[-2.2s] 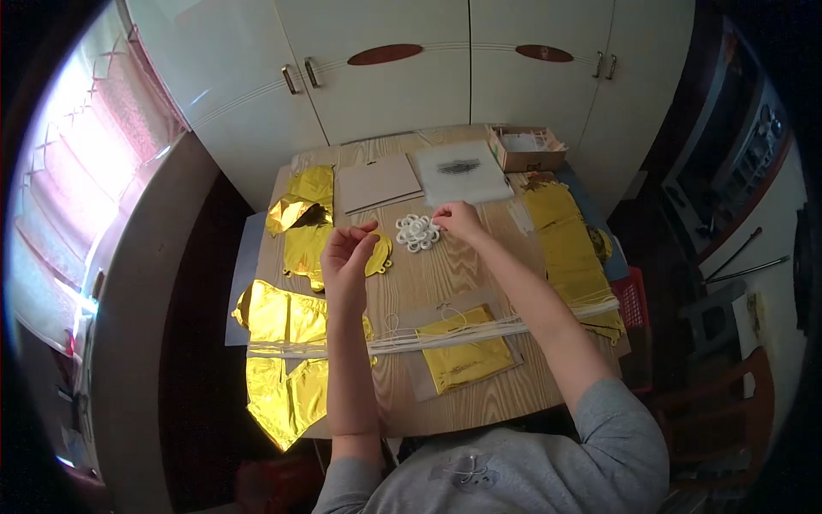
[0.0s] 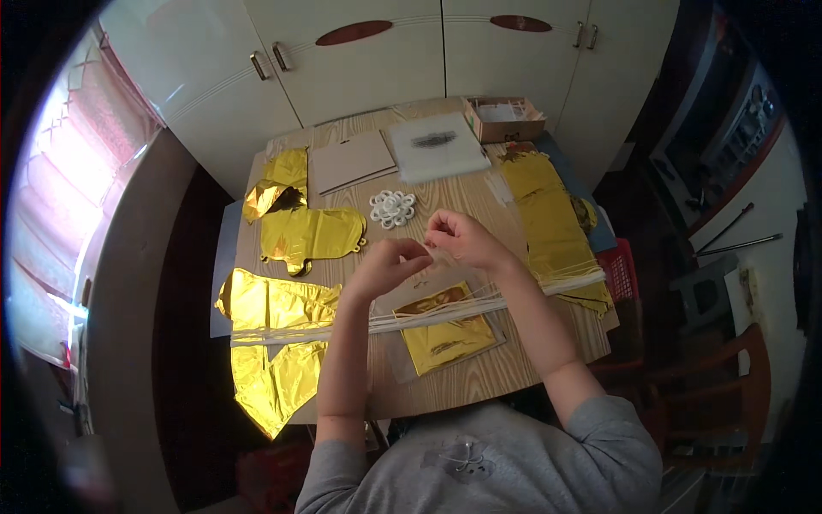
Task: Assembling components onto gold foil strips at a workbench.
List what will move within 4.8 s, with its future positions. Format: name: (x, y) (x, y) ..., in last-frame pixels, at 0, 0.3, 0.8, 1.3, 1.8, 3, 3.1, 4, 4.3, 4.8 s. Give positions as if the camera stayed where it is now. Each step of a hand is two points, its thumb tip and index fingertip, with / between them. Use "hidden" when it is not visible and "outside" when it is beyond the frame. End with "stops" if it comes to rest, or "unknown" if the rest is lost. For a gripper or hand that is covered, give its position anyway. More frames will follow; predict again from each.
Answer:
white string: (428, 249) (418, 230) (400, 238) (399, 229) (407, 244) (406, 236) (411, 250) (415, 249) (415, 252) (400, 220)
left hand: (426, 266)/(424, 259) (419, 247)/(421, 244) (356, 224)/(370, 210) (365, 227)/(382, 238) (392, 237)/(401, 231) (389, 236)/(397, 232) (391, 246)/(400, 241) (397, 251)/(407, 243) (401, 244)/(406, 243) (394, 233)/(405, 234)
right hand: (427, 237)/(431, 238) (429, 239)/(421, 219) (423, 249)/(417, 267) (427, 248)/(426, 254) (422, 256)/(421, 256) (422, 263)/(421, 261) (424, 256)/(422, 255) stops

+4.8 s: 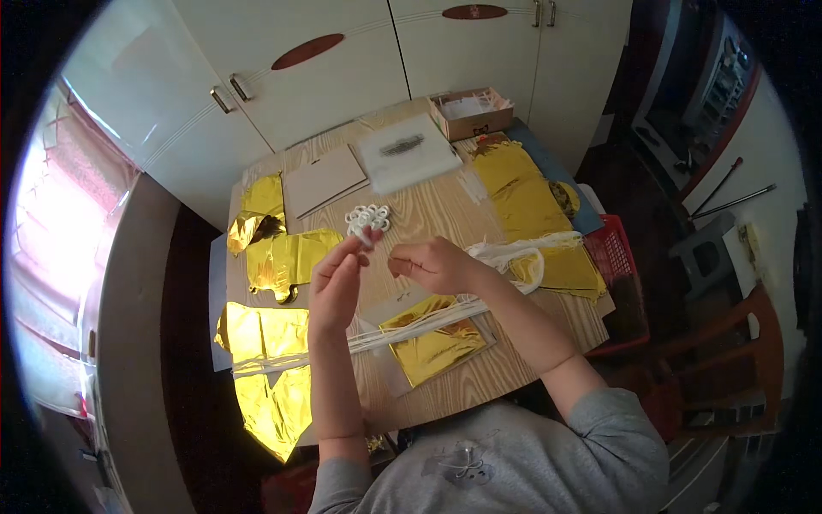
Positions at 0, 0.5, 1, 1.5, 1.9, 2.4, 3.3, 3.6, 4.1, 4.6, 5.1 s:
white string: (367, 240) (385, 267) (386, 240) (396, 252) (393, 258) (386, 258) (379, 208) (376, 210) hidden hidden hidden
white string: hidden hidden hidden hidden hidden hidden hidden hidden hidden (380, 317) (353, 276)
left hand: (362, 255)/(374, 255) (375, 268)/(383, 265) (386, 260)/(389, 239) (399, 266)/(400, 258) (393, 266)/(399, 259) (375, 260)/(366, 255) (296, 250)/(293, 247) (297, 249)/(294, 246) (307, 247)/(306, 243) (353, 278)/(348, 273) (349, 264)/(343, 255)
right hand: (395, 268)/(398, 268) (399, 263)/(399, 260) (394, 256)/(403, 255) (398, 256)/(411, 242) (402, 260)/(394, 249) (397, 254)/(394, 252) (382, 209)/(384, 207) (386, 208)/(381, 206) (395, 240)/(383, 232) (385, 314)/(388, 308) (353, 296)/(356, 292)

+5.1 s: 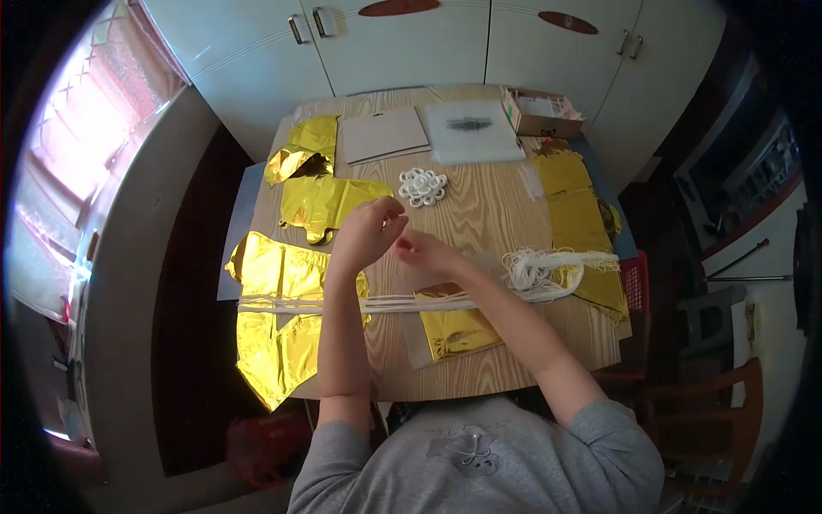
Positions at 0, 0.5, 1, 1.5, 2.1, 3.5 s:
white string: (399, 234) (432, 206) (409, 214) (437, 219) (430, 222) (437, 231)
left hand: (404, 221)/(399, 211) (424, 219)/(427, 222) (376, 196)/(387, 194) (401, 217)/(410, 222) (409, 207)/(417, 217) (417, 230)/(430, 235)
right hand: (391, 254)/(394, 252) (440, 221)/(437, 209) (437, 226)/(433, 242) (467, 204)/(460, 214) (443, 238)/(441, 240) (454, 226)/(451, 237)

